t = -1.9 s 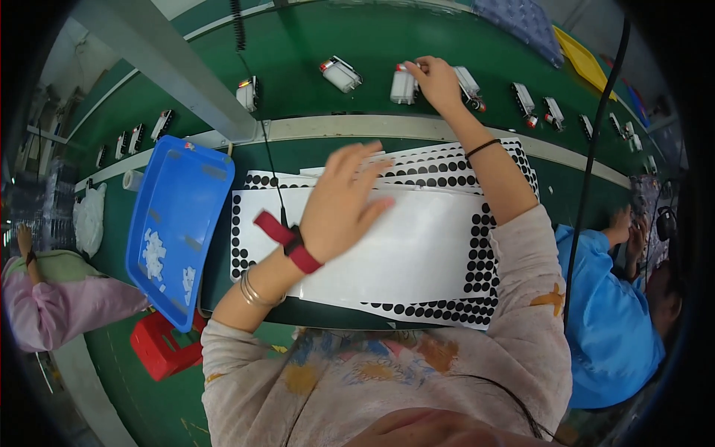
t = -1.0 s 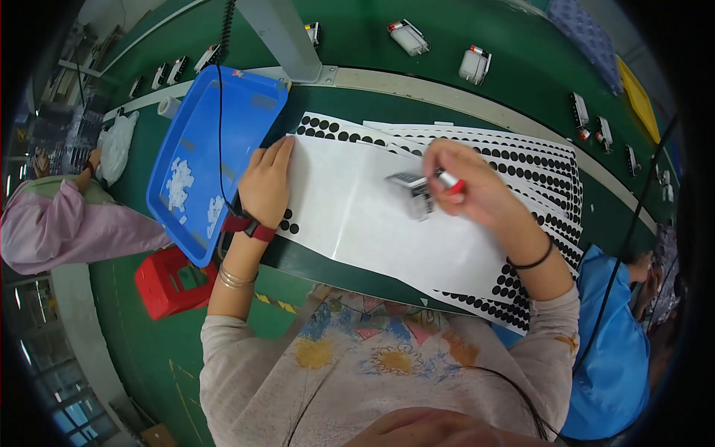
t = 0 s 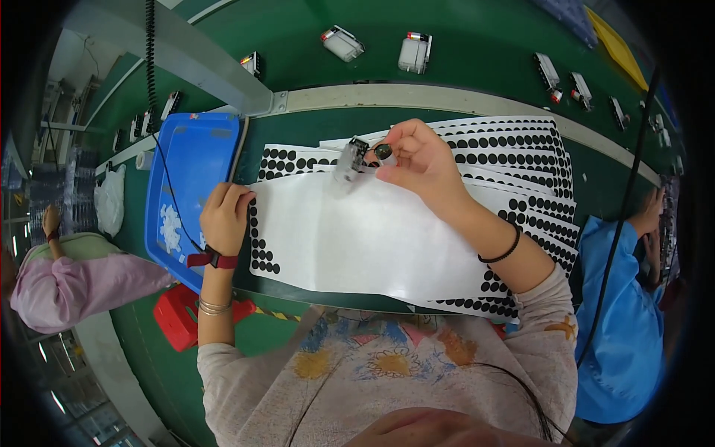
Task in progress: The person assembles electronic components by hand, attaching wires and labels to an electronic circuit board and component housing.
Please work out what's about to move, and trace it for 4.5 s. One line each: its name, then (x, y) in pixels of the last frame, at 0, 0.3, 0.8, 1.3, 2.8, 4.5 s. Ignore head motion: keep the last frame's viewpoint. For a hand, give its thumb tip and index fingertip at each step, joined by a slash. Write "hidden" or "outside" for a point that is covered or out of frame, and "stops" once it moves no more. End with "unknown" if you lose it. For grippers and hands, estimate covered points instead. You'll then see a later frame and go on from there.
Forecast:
clear plastic housing with red-capped battery: (354, 163) (389, 177) (392, 194) (399, 191) (396, 149) (403, 137)
round black sticker: hidden (200, 172) (385, 153) (392, 158) hidden hidden
left hand: (248, 191)/(244, 188) (206, 173)/(201, 171) (377, 162)/(375, 154) (385, 160)/(359, 133) (378, 135)/(360, 83) (397, 137)/(377, 126)
right hand: (381, 172)/(380, 141) (403, 143)/(383, 134) (398, 139)/(381, 141) (401, 145)/(386, 139) (383, 165)/(401, 106) (402, 146)/(412, 107)

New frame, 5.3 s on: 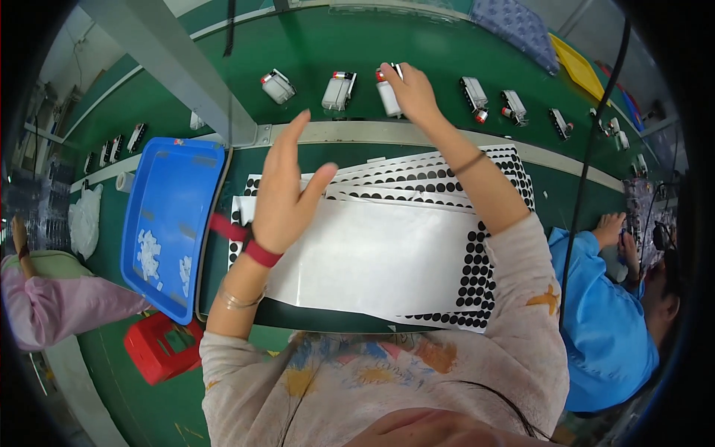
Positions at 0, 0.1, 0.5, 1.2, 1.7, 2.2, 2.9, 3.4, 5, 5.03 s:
clear plastic housing with red-capped battery: (390, 94) (404, 91) (342, 92) stops
clear plastic housing with red-capped battery: (474, 96) (474, 96) (464, 93) (348, 246) (347, 244) (374, 232) (371, 235) (374, 228) (356, 180) (354, 179)
round black sticker: hidden hidden hidden (236, 218) (236, 218) (276, 209) (336, 197) (344, 196) hidden hidden
left hand: (331, 166)/(306, 117) (304, 196)/(288, 151) (263, 229)/(254, 205) (252, 224)/(249, 226) (238, 224)/(236, 217) (237, 228)/(235, 224) (335, 206)/(328, 194) (344, 204)/(329, 187) (363, 182)/(342, 162) (358, 180)/(340, 160)
right hand: (382, 67)/(394, 75) (396, 68)/(416, 74) (465, 112)/(482, 98) (352, 182)/(338, 187) (353, 184)/(343, 193) (357, 173)/(342, 186) (351, 176)/(333, 186) (353, 181)/(337, 185) (355, 191)/(362, 149) (354, 192)/(361, 149)

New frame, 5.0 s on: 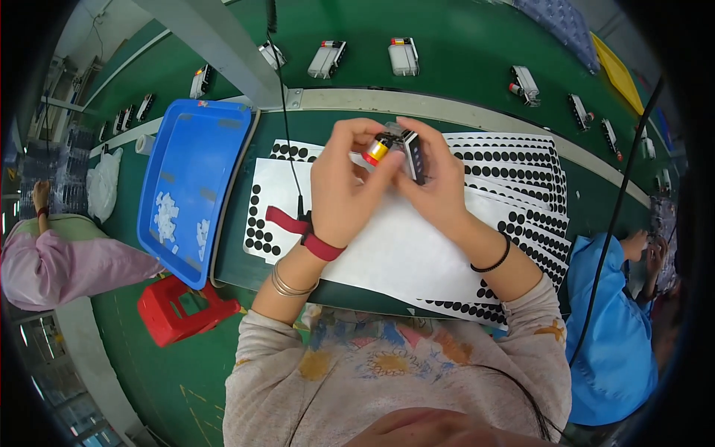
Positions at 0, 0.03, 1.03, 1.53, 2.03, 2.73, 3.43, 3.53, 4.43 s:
clear plastic housing with red-capped battery: (399, 153) (397, 153) (392, 153) (392, 180) (427, 98) (423, 65) stops
clear plastic housing with red-capped battery: (524, 85) (524, 85) (524, 85) (524, 85) (524, 85) (500, 74) (397, 223) (401, 207) (414, 196)
left hand: (402, 157)/(381, 132) (396, 154)/(378, 130) (379, 146)/(372, 129) (395, 161)/(396, 129) (413, 191)/(403, 142) (334, 176)/(325, 142) (255, 200)/(255, 187) (254, 203)/(253, 196) (381, 168)/(382, 154)
right hand: (391, 165)/(403, 121) (389, 165)/(401, 121) (377, 162)/(385, 125) (395, 159)/(388, 144) (435, 65)/(434, 60) (511, 86)/(508, 80) (382, 156)/(368, 170) (396, 145)/(377, 161) (400, 140)/(383, 160)

